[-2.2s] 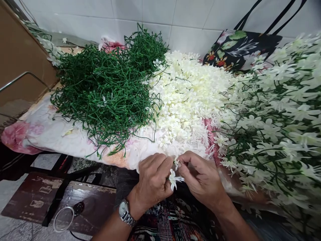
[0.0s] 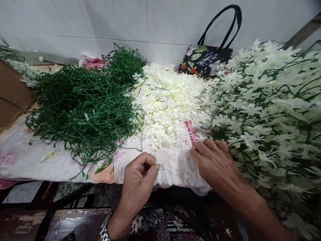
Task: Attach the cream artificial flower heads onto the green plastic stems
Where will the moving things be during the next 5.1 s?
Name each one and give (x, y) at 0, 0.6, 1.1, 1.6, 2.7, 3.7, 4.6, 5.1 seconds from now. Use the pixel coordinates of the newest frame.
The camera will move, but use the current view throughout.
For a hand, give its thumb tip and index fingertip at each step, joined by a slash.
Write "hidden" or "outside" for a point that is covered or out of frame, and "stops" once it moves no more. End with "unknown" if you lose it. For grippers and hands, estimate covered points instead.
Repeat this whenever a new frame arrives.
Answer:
cream flower head: (160, 165) (159, 168) (162, 169) (164, 171) (173, 163) (170, 165) (160, 184) (163, 174)
green plastic stem: hidden hidden hidden hidden hidden (127, 159) (153, 184) (158, 175)
left hand: (156, 165)/(155, 173) (160, 169)/(156, 174) (162, 169)/(161, 174) (159, 174)/(166, 176) (134, 144)/(139, 149) (125, 162)/(130, 163) (150, 183)/(158, 187) (154, 175)/(162, 183)
right hand: (201, 156)/(195, 162) (175, 168)/(174, 173) (167, 166)/(166, 171) (170, 168)/(168, 171) (177, 162)/(173, 166) (174, 164)/(173, 169) (164, 180)/(163, 185) (167, 171)/(165, 177)

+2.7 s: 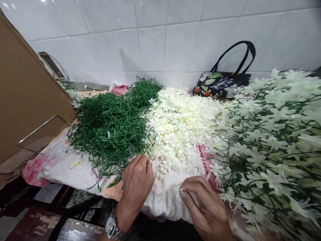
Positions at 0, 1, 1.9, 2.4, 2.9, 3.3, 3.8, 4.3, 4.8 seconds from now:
cream flower head: (181, 191) (178, 192) (165, 212) (170, 202) (169, 198) (171, 198) (170, 196) (166, 197) (167, 199)
green plastic stem: hidden (137, 178) (158, 210) (165, 202) (165, 199) (166, 198) (166, 198) (160, 197) (162, 198)
left hand: (145, 163)/(149, 169) (135, 181)/(139, 183) (156, 208)/(164, 216) (161, 201)/(168, 211) (163, 198)/(166, 213) (165, 201)/(170, 208) (164, 197)/(168, 212) (158, 197)/(163, 207) (161, 199)/(167, 207)
right hand: (185, 190)/(181, 194) (182, 192)/(180, 198) (170, 209)/(169, 214) (174, 198)/(172, 206) (172, 194)/(171, 201) (173, 195)/(173, 202) (172, 193)/(173, 201) (173, 199)/(171, 190) (172, 198)/(168, 204)

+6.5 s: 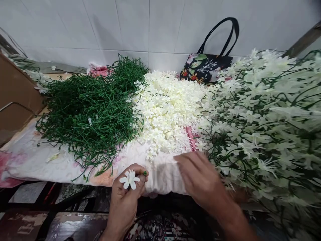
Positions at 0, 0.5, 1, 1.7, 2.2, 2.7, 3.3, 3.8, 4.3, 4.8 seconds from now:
cream flower head: (130, 179) (135, 168) (139, 158) (144, 168) (143, 171) (142, 175) (137, 180) (138, 177) (135, 187) (138, 192)
green plastic stem: (144, 174) (145, 154) (137, 163) (140, 173) (145, 172) (149, 172) (150, 172) (151, 174) (152, 178) (155, 183)
cream flower head: hidden hidden (149, 158) (155, 167) (158, 167) (160, 172) (161, 173) (159, 178) (158, 180) (161, 184)
left hand: (144, 173)/(145, 179) (141, 159)/(149, 151) (143, 160)/(144, 163) (154, 166)/(150, 175) (157, 168)/(154, 177) (158, 173)/(157, 177) (155, 176)/(158, 174) (157, 175)/(156, 181) (153, 181)/(158, 182) (154, 180)/(158, 189)
right hand: (181, 163)/(171, 161) (180, 157)/(179, 164) (177, 163)/(173, 167) (172, 165)/(169, 169) (166, 168)/(162, 170) (166, 173)/(162, 174) (167, 172)/(164, 175) (164, 178)/(160, 179) (163, 178)/(160, 181) (166, 180)/(164, 187)

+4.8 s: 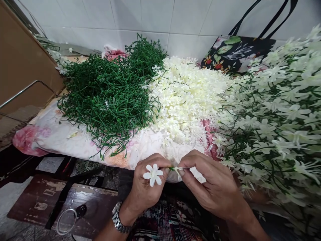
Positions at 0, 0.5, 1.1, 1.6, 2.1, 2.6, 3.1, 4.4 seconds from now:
cream flower head: (153, 175) (159, 170) (164, 167) (155, 165) (161, 169) (165, 165) (158, 164) (151, 160)
green plastic stem: (171, 169) (169, 165) (168, 162) (167, 163) (169, 164) (168, 161) (166, 162) (163, 161)
cream flower head: (178, 171) (174, 165) (171, 161) (173, 163) (174, 164) (172, 160) (172, 161) (168, 162)
left hand: (169, 166)/(174, 175) (165, 164)/(169, 173) (162, 166)/(169, 169) (164, 161)/(171, 169) (165, 165)/(172, 171) (162, 164)/(170, 169) (165, 162)/(171, 169) (166, 161)/(166, 168)
right hand: (183, 168)/(182, 173) (178, 164)/(175, 168) (175, 160)/(172, 165) (183, 165)/(179, 159) (180, 163)/(175, 168) (177, 159)/(174, 163) (176, 160)/(173, 163) (173, 162)/(169, 166)

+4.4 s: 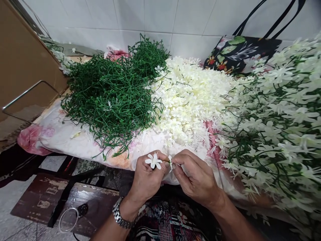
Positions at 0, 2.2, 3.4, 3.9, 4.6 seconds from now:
cream flower head: hidden (166, 145) (161, 147) stops
left hand: (169, 162)/(169, 169) (164, 144)/(167, 149) (155, 145)/(158, 145) (151, 144)/(159, 142) (157, 146)/(161, 148)
right hand: (176, 164)/(172, 167) (317, 164)/outside (219, 153)/(209, 155) (219, 152)/(208, 155) (202, 147)/(199, 148)

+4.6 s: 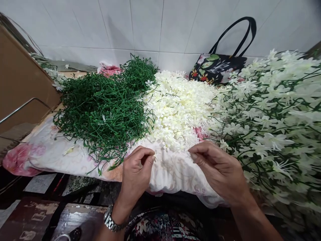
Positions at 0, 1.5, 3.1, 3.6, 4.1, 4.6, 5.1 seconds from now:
cream flower head: (154, 157) (164, 171) hidden (175, 158) (175, 158) (175, 160) (176, 164)
green plastic stem: hidden hidden hidden (146, 158) (152, 144) (152, 149) (146, 160)
left hand: (152, 156)/(156, 158) (165, 170)/(160, 169) (106, 121)/(113, 123) (140, 168)/(151, 166) (153, 151)/(155, 155) (147, 152)/(153, 157) (145, 162)/(146, 165)
right hand: (192, 154)/(190, 156) (170, 171)/(166, 174) unknown

